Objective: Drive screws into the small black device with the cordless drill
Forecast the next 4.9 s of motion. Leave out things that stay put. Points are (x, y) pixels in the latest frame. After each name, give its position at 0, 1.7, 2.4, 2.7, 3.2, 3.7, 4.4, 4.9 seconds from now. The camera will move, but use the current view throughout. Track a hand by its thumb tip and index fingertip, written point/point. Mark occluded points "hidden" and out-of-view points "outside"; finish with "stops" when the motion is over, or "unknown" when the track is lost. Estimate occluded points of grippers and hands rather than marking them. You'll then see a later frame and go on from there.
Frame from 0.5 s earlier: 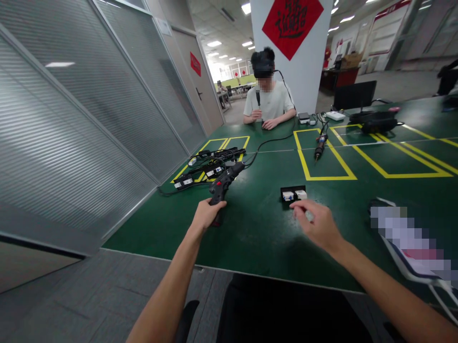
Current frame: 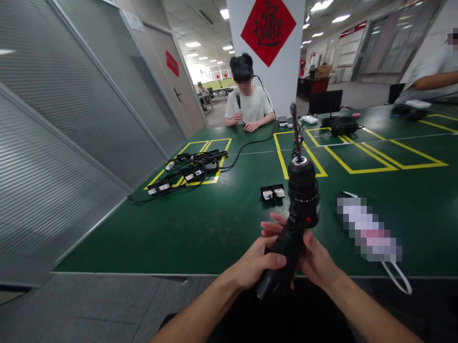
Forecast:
black cordless drill: (295, 229) (340, 250) (336, 241) (335, 238) (333, 235) (331, 235) (328, 236) (326, 231)
left hand: (285, 259)/(295, 256) (280, 203)/(273, 186) (275, 202)/(271, 190) stops
right hand: (308, 228)/(276, 215) (327, 253)/(315, 272) (329, 255)/(313, 254) unknown

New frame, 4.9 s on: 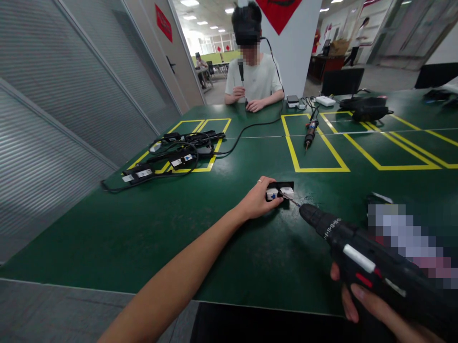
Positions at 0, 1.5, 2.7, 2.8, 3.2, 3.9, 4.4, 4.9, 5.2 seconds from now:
black cordless drill: (372, 265) hidden (311, 187) (314, 187) (329, 190) (331, 195) stops
small black device with white labels: (280, 191) (275, 170) (264, 161) (263, 161) (266, 163) stops
left hand: (282, 200)/(279, 183) (276, 177)/(273, 163) (266, 167)/(261, 156) (266, 167)/(261, 157) (268, 170)/(264, 159) stops

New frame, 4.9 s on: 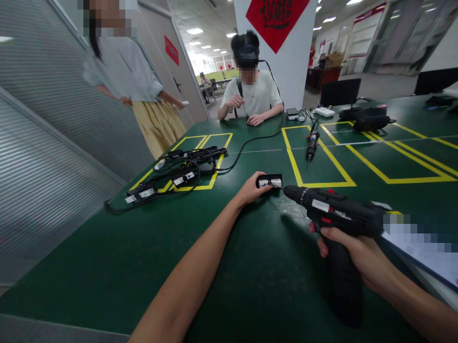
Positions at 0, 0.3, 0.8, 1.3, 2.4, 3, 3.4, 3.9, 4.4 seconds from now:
black cordless drill: (339, 220) (339, 221) (353, 205) (344, 223) (343, 222) (340, 225) (337, 229) stops
right hand: (324, 226)/(315, 231) (326, 229)/(315, 233) (333, 213)/(320, 214) (330, 229)/(322, 239) (329, 228)/(322, 238) (325, 231)/(315, 234) (323, 232)/(313, 236) stops

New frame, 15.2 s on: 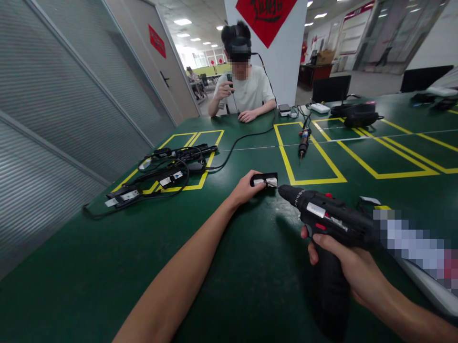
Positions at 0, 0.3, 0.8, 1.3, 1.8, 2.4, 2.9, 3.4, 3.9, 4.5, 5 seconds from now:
right hand: (316, 232)/(302, 229) (317, 232)/(304, 233) (317, 231)/(303, 234) (315, 231)/(306, 238) (315, 230)/(307, 236) (316, 231)/(306, 237) (316, 231)/(306, 238) (316, 231)/(306, 238) (315, 230)/(307, 238) stops

